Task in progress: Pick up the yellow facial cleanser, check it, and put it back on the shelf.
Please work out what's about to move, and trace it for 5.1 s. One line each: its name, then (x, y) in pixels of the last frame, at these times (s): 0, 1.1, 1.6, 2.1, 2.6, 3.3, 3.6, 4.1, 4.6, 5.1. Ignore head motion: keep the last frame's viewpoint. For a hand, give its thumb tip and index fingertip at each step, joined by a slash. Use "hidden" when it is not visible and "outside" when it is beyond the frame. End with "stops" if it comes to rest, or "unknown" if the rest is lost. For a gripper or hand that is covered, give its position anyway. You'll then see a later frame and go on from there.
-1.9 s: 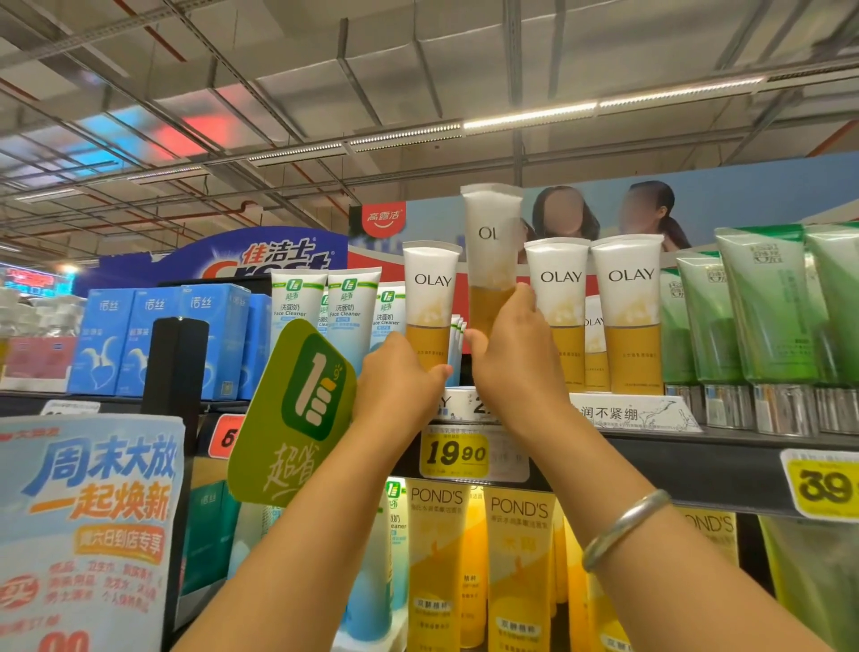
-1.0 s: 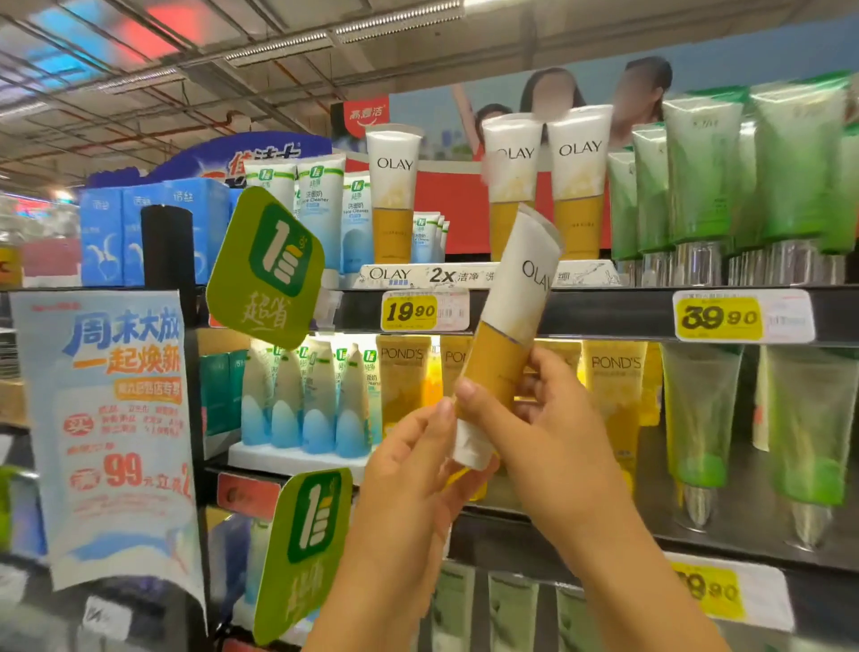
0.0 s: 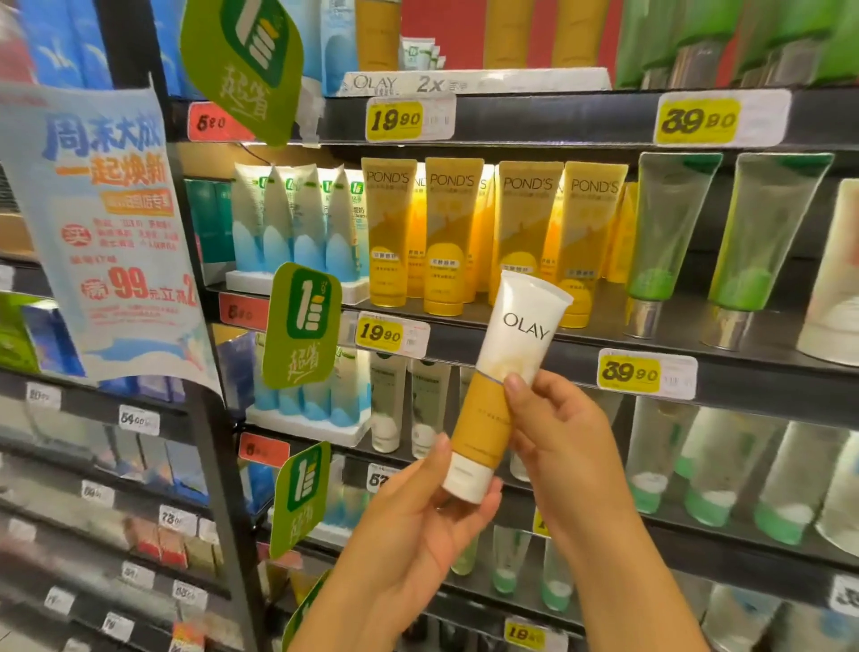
white and yellow Olay cleanser tube: (498, 384) (478, 402) (473, 407) (482, 409) (475, 406) (466, 410) (465, 407) (468, 408) (470, 421) (439, 419)
left hand: (454, 443)/(490, 453) (430, 467)/(458, 456) (418, 475)/(455, 472) (429, 480)/(459, 472) (426, 484)/(448, 465) (410, 459)/(454, 466) (424, 467)/(456, 476) (435, 475)/(425, 433) (433, 491)/(421, 431) (400, 495)/(424, 469)
right hand: (509, 379)/(494, 366) (459, 409)/(477, 376) (477, 412)/(465, 390) (470, 416)/(462, 401) (465, 416)/(468, 403) (484, 401)/(451, 398) (486, 404)/(458, 394) (470, 404)/(449, 402) (476, 408)/(457, 396) (452, 417)/(440, 396)

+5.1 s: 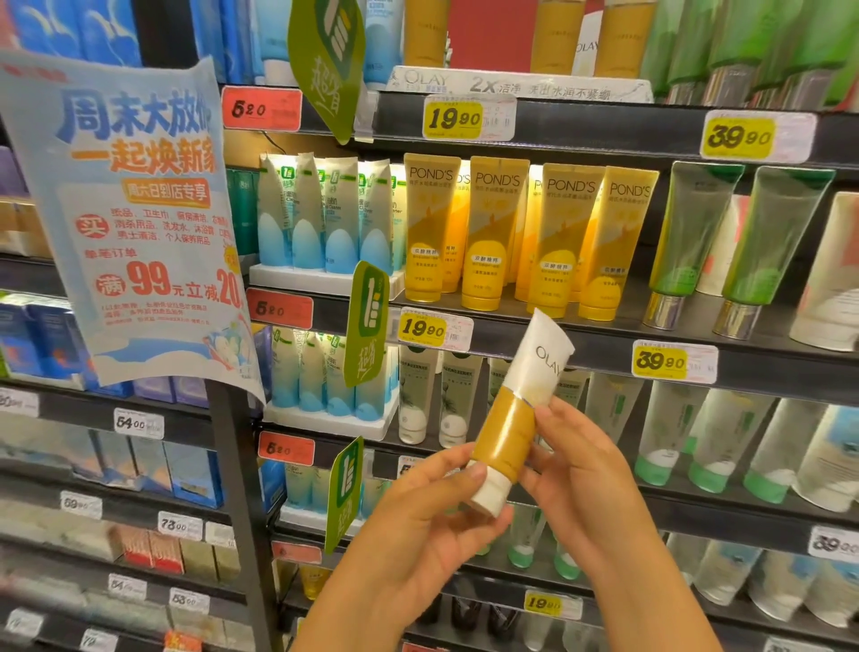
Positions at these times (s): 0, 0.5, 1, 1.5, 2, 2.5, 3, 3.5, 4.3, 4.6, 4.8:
white and yellow Olay cleanser tube: (517, 410) (485, 441) (466, 444) (479, 383) (580, 238) (622, 88) outside outside outside outside (491, 5)
white and yellow Olay cleanser tube: (556, 34) (556, 34) (556, 34) (556, 34) (556, 34) (556, 34) (556, 34) (556, 34) (556, 34) outside outside
left hand: (495, 483)/(505, 458) (456, 481)/(488, 491) (435, 538)/(462, 505) (443, 481)/(457, 425) (587, 330)/(561, 295) (627, 181)/(602, 146) (557, 29)/(546, 15) (520, 26)/(508, 18) (515, 30)/(481, 12) (511, 42)/(479, 22) (512, 43)/(486, 25)
right hand: (532, 408)/(505, 388) (501, 418)/(478, 410) (477, 445)/(481, 415) (488, 395)/(496, 357) (591, 242)/(570, 215) (625, 91)/(635, 52) (575, 2)/outside (529, 46)/(568, 14) (526, 48)/(567, 21) (526, 46)/(562, 26) (534, 5)/outside

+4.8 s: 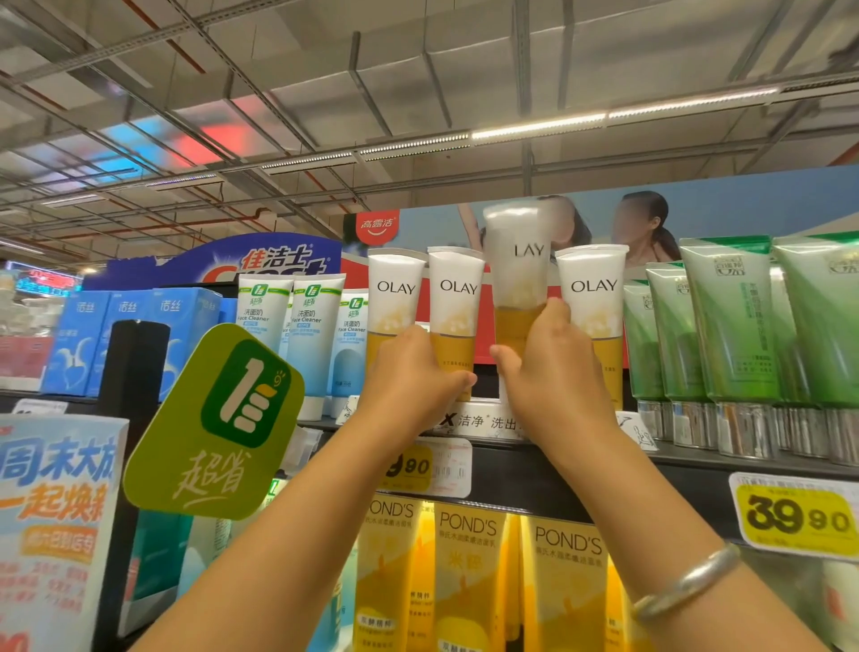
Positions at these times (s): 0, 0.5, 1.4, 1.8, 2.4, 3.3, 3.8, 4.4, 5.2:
white and yellow Olay cleanser tube: (519, 298) (549, 298) outside outside hidden hidden hidden hidden hidden
left hand: (475, 366)/(449, 349) (467, 359)/(467, 348) outside outside unknown
right hand: (490, 338)/(529, 313) (498, 336)/(540, 296) outside outside unknown

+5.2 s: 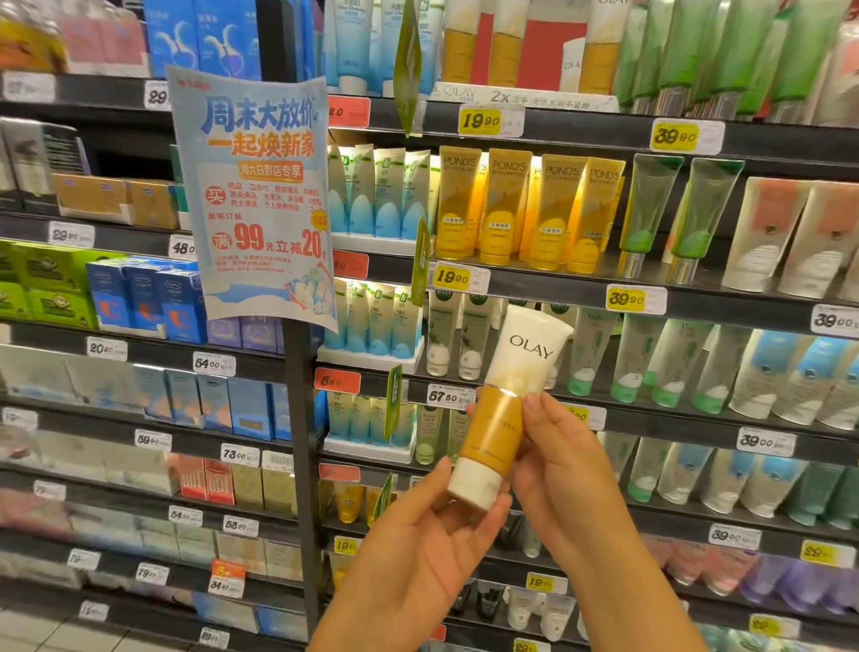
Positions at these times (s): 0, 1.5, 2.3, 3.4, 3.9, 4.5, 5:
white and yellow Olay cleanser tube: (503, 405) (473, 408) (497, 437) (650, 248) (680, 150) (631, 21) (569, 1)
left hand: (462, 468)/(493, 469) (445, 482)/(427, 444) (495, 480)/(519, 492) (659, 310)/(625, 288) (712, 209)/(663, 189) (636, 79)/(626, 54) (591, 42)/(576, 30)
right hand: (521, 395)/(486, 379) (492, 394)/(462, 386) (504, 403)/(486, 407) (677, 243)/(644, 225) (713, 146)/(670, 130) (638, 18)/(635, 9) (596, 57)/(609, 37)

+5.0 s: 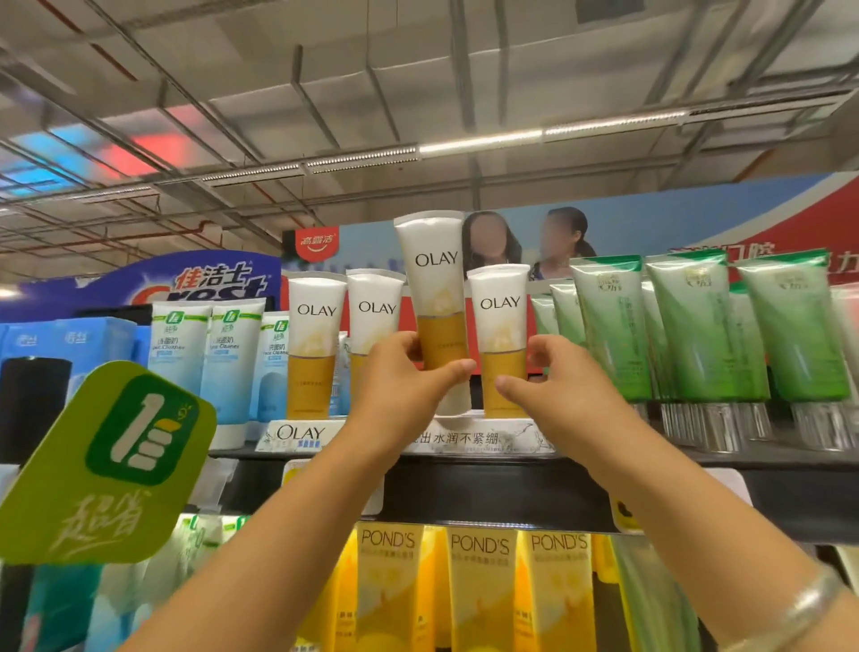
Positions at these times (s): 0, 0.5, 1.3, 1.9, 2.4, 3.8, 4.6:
white and yellow Olay cleanser tube: (439, 312) (441, 330) (435, 338) (436, 352) stops
white and yellow Olay cleanser tube: (502, 341) (502, 343) (500, 342) (523, 301) (550, 423) outside hidden
left hand: (475, 356)/(458, 339) (466, 373)/(445, 364) (467, 373)/(428, 355) (443, 352)/(421, 336) (481, 514)/(523, 533) unknown
right hand: (491, 370)/(506, 341) (478, 379)/(510, 346) (470, 387)/(501, 371) (478, 334)/(509, 305) (500, 484)/(528, 429) unknown

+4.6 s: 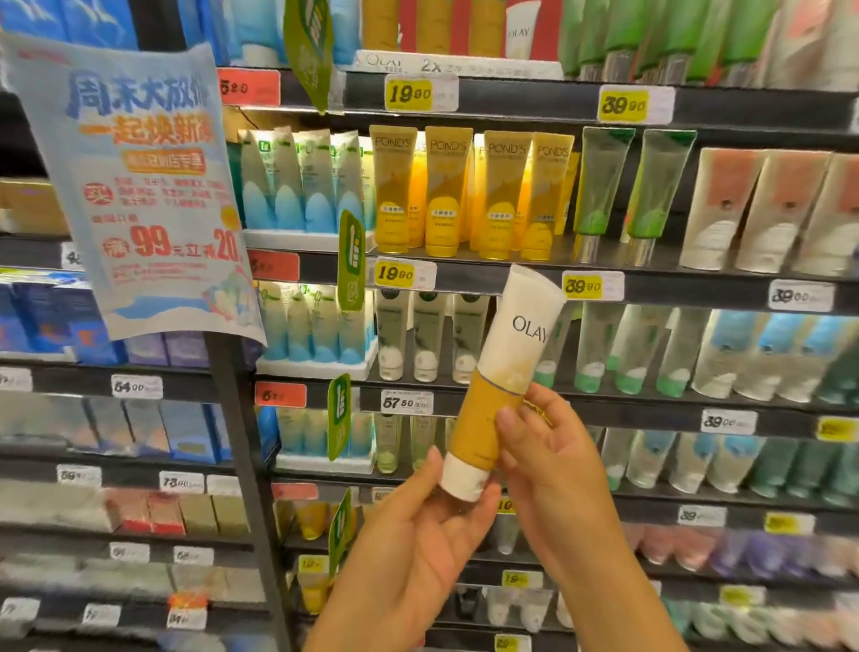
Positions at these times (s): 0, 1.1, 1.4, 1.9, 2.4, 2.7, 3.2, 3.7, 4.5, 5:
white and yellow Olay cleanser tube: (499, 383) (499, 413) (499, 413) (485, 402) (484, 418) (481, 414) (465, 422) (480, 438) (491, 457) (507, 413)
left hand: (448, 453)/(488, 455) (449, 488)/(477, 469) (453, 500)/(461, 463) (425, 479)/(455, 465) (450, 501)/(464, 469) (428, 478)/(466, 471) (435, 500)/(424, 462) (453, 523)/(439, 463) (460, 514)/(497, 506) (505, 497)/(489, 460)
right hand: (499, 417)/(499, 379) (507, 429)/(477, 408) (492, 433)/(473, 413) (483, 422)/(466, 395) (492, 410)/(459, 406) (496, 413)/(461, 394) (474, 420)/(445, 423) (487, 425)/(460, 413) (497, 422)/(476, 425) (522, 392)/(487, 387)

